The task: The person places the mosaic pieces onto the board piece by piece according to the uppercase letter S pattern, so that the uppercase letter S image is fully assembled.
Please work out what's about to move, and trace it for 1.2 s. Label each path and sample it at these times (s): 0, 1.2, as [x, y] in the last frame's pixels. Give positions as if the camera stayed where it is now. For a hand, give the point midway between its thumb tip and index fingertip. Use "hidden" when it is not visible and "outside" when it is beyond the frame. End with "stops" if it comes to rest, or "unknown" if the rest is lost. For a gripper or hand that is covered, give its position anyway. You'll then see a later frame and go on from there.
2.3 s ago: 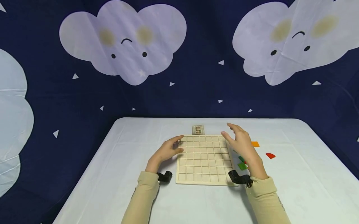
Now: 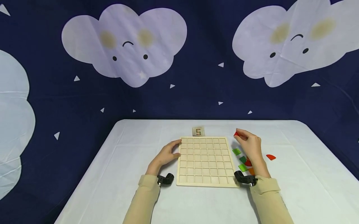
red quarter-circle tile: [236, 134] [209, 145]
right hand: [236, 133] [208, 144]

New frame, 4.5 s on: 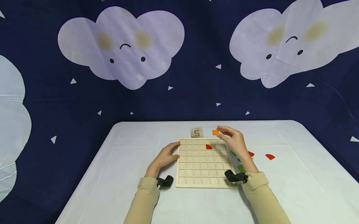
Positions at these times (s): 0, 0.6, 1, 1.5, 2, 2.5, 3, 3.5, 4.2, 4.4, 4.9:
orange square tile: [215, 132] [202, 146] stops
red quarter-circle tile: [270, 157] [270, 157] [270, 157] [270, 157] [270, 157] [270, 157] [271, 156] [269, 157] [238, 132] [217, 132] [201, 136]
right hand: [219, 131] [204, 143] [203, 145] [206, 139] [254, 132] [272, 150] [272, 154] [271, 155] [239, 131] [219, 131] [201, 135]

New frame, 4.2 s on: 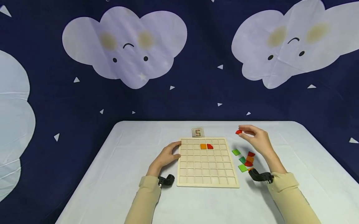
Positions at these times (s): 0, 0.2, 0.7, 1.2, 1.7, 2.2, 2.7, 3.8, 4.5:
red quarter-circle tile: [238, 132] [218, 132] [202, 136] [196, 144] stops
light green square tile: [236, 152] [236, 152] [236, 152] [236, 152] [236, 152] [236, 152] [236, 152] [236, 152] [217, 135]
right hand: [240, 131] [220, 130] [202, 135] [196, 143] [196, 145] [199, 139] [238, 134] [238, 150] [219, 135]

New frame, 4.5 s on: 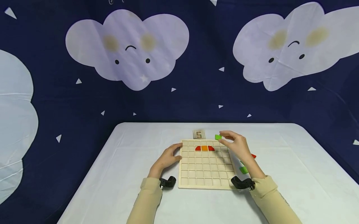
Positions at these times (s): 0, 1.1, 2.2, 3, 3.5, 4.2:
light green square tile: [218, 137] [198, 153] stops
red quarter-circle tile: [254, 156] [254, 156] [254, 156] [251, 154] [253, 151] [233, 140]
right hand: [220, 137] [198, 152] [255, 144] [254, 154] [256, 150] [234, 141]

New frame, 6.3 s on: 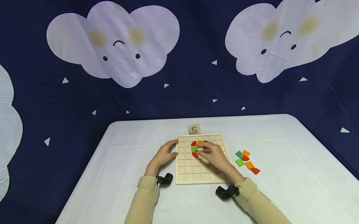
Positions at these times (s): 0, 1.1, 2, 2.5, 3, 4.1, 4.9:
orange square tile: [246, 154] [246, 154] [246, 152] [246, 141] [226, 136] [202, 155] [202, 155]
right hand: [198, 149] [252, 147] [248, 151] [247, 140] [228, 136] [202, 153] [234, 137]

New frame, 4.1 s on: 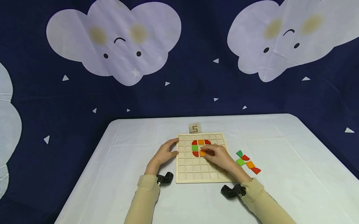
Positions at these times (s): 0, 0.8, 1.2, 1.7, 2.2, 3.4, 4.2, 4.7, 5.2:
teal quarter-circle tile: [240, 154] [240, 154] [240, 154] [240, 152] [241, 150] [215, 142] [209, 153] stops
right hand: [202, 153] [235, 136] [240, 147] [240, 151] [242, 149] [216, 141] [208, 152] [209, 149] [235, 136]

